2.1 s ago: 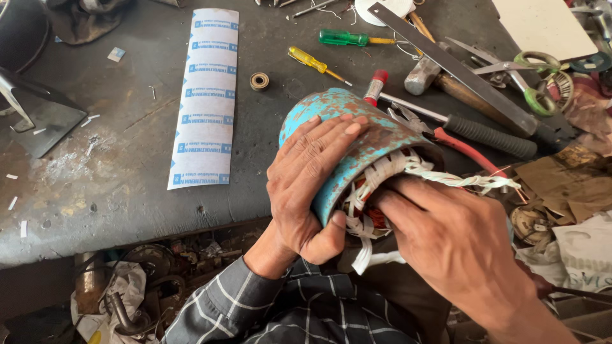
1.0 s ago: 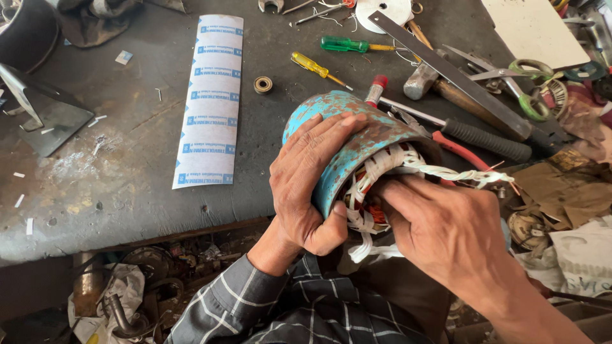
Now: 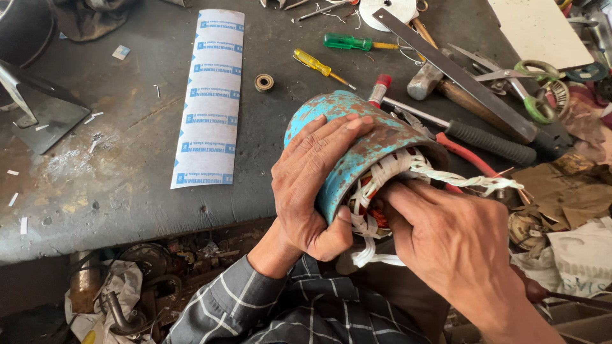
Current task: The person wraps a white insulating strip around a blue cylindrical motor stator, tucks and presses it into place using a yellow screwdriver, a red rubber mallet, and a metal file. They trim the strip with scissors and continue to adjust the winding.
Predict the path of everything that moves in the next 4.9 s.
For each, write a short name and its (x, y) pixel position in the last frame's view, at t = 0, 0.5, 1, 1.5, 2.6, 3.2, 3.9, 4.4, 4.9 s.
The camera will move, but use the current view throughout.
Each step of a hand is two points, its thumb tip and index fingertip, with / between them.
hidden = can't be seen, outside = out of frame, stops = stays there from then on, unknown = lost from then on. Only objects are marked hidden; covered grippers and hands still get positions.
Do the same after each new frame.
blue cylindrical motor stator: (368, 163) (365, 164) (361, 160) (357, 164) (345, 156) (347, 154) (352, 161) (358, 164) (359, 161)
yellow screwdriver: (320, 67) (320, 67) (320, 67) (324, 58) (398, 189) (403, 186) (417, 185) (391, 207) (457, 214)
white insulating strip: (375, 258) (380, 260) (354, 250) stops
left hand: (350, 208)/(352, 123) (346, 205)/(348, 120) (317, 188)/(311, 110) (315, 188)/(308, 110) (313, 196)/(314, 117) (319, 200)/(322, 122) (324, 206)/(329, 129) (338, 215)/(340, 140) (329, 206)/(330, 130)
right hand: (398, 211)/(387, 197) (395, 208)/(387, 198) (468, 210)/(465, 197) (326, 73)/(331, 45) (395, 207)/(431, 179) (392, 206)/(430, 173) (429, 196)/(463, 166) (380, 221)/(407, 195) (457, 228)/(513, 202)

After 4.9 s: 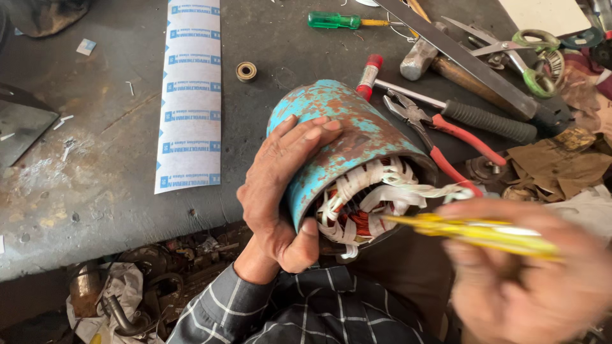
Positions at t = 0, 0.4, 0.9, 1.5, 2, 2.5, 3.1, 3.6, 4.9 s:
blue cylindrical motor stator: (348, 164) (350, 160) (352, 160) (354, 156) (355, 160) (355, 157) (352, 160) (350, 159) (323, 90)
yellow screwdriver: (464, 231) (427, 224) (423, 223) (426, 227) (403, 229) (404, 228) (559, 140) (431, 91) (428, 90)
white insulating strip: (350, 250) (350, 250) (350, 250) (350, 250) (350, 250) (350, 250) (350, 250) (350, 250) (396, 199)
left hand: (317, 217)/(312, 130) (314, 214)/(310, 129) (318, 213)/(314, 130) (319, 216)/(316, 132) (322, 221)/(323, 138) (333, 216)/(340, 140) (320, 217)/(319, 135) (310, 211)/(303, 126) (336, 147)/(305, 75)
right hand: (460, 230)/(524, 202) (422, 241)/(464, 213) (424, 236)/(464, 210) (424, 239)/(465, 214) (391, 226)/(419, 196) (383, 229)/(420, 206) (509, 150)/(535, 135) (460, 116)/(470, 109) (419, 241)/(406, 220)

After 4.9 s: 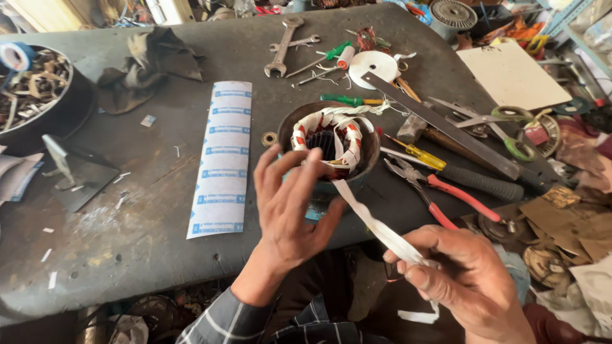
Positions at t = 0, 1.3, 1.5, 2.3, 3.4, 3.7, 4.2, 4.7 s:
blue cylindrical motor stator: (328, 155) (336, 163) (336, 163) (336, 163) (342, 173) (341, 180) (351, 185) (353, 186)
white insulating strip: (390, 237) (479, 340) outside (427, 303) (388, 211) (368, 209) (376, 226) (371, 234)
left hand: (339, 194)/(315, 146) (400, 250)/(398, 197) (397, 239)/(393, 229) (385, 232)/(377, 232) (306, 180)/(304, 121) (313, 191)/(321, 140) (327, 212)/(337, 159) (329, 214)/(338, 163)
right hand: (413, 274)/(403, 258) (527, 316)/(478, 290) (507, 309)/(465, 290) (403, 224)/(410, 211) (386, 193)/(371, 177) (392, 208)/(371, 190) (401, 226)/(381, 205) (403, 231)/(383, 210)

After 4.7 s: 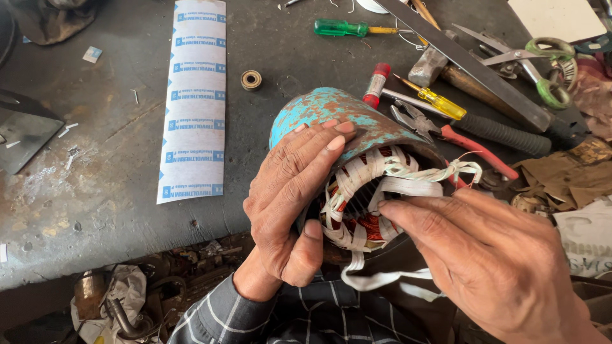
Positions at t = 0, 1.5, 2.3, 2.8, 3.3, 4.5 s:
blue cylindrical motor stator: (356, 170) (353, 173) (353, 173) (354, 176) (352, 178) (319, 123)
white insulating strip: (387, 278) (384, 280) (383, 272) (377, 281) (371, 279) (373, 149)
left hand: (320, 219)/(336, 138) (320, 227)/(343, 147) (325, 227)/(343, 147) (328, 233)/(346, 148) (338, 237)/(358, 158) (259, 94)/(265, 24)
right hand: (418, 226)/(395, 202) (417, 233)/(389, 208) (406, 234)/(387, 212) (404, 229)/(384, 209) (390, 231)/(376, 217) (343, 104)/(312, 115)

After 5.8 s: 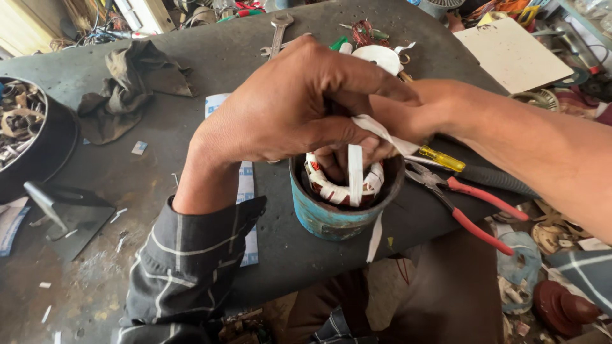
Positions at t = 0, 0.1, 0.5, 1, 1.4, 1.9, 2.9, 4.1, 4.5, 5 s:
yellow screwdriver: (435, 157) (435, 157) (435, 157) hidden hidden hidden hidden (438, 224) (447, 198) (506, 194)
white insulating strip: (373, 129) (374, 124) (376, 129) (379, 126) (371, 127) (374, 127) (349, 106) (359, 103) (355, 105) (356, 113)
left hand: (362, 134)/(406, 94) (375, 131)/(414, 90) (364, 135)/(378, 89) (353, 128)/(375, 85) (345, 125)/(370, 78) (344, 114)/(367, 63) (331, 106)/(348, 64) (323, 95)/(347, 62) (320, 96)/(345, 67) (332, 109)/(351, 72)
right hand: (359, 145)/(353, 146) (360, 151)/(352, 150) (357, 149)/(374, 150) (375, 169)/(366, 158) (347, 193)/(331, 181) (350, 187)/(337, 177) (455, 163)/(442, 136) (477, 245)/(448, 213) (473, 219)/(443, 194) (504, 196)/(476, 177)

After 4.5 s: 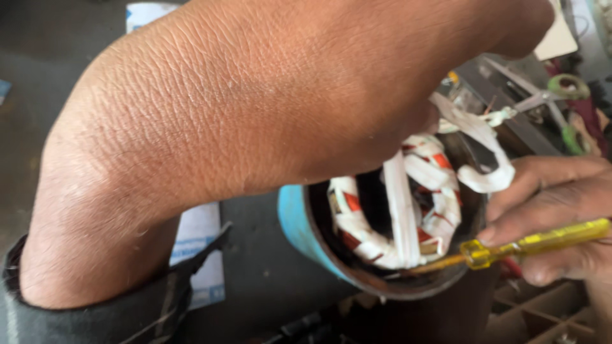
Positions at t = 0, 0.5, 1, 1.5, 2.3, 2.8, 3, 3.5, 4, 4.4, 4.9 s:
yellow screwdriver: (507, 248) outside hidden hidden hidden hidden hidden hidden hidden hidden hidden
white insulating strip: (464, 122) (465, 141) (456, 204) (478, 263) (454, 252) (434, 213) (414, 192) (402, 192) (426, 232) (422, 271) (440, 239)
left hand: (381, 81)/(476, 31) (398, 111)/(503, 52) (520, 162)/outside outside (582, 236)/outside (502, 168)/(594, 43) (455, 144)/(520, 50) (429, 141)/(485, 52) (399, 296)/(381, 237) (408, 325)/(446, 250) (435, 336)/(450, 337)
right hand: (535, 282)/(492, 234) (596, 265)/(557, 228) (579, 159)/(572, 143) (379, 306)/(376, 284) (433, 278)/(493, 244) (423, 241)/(460, 231) (408, 229)/(439, 220) (396, 231)/(418, 213) (429, 243)/(453, 228) (414, 233)/(423, 214) (431, 225)/(439, 189)

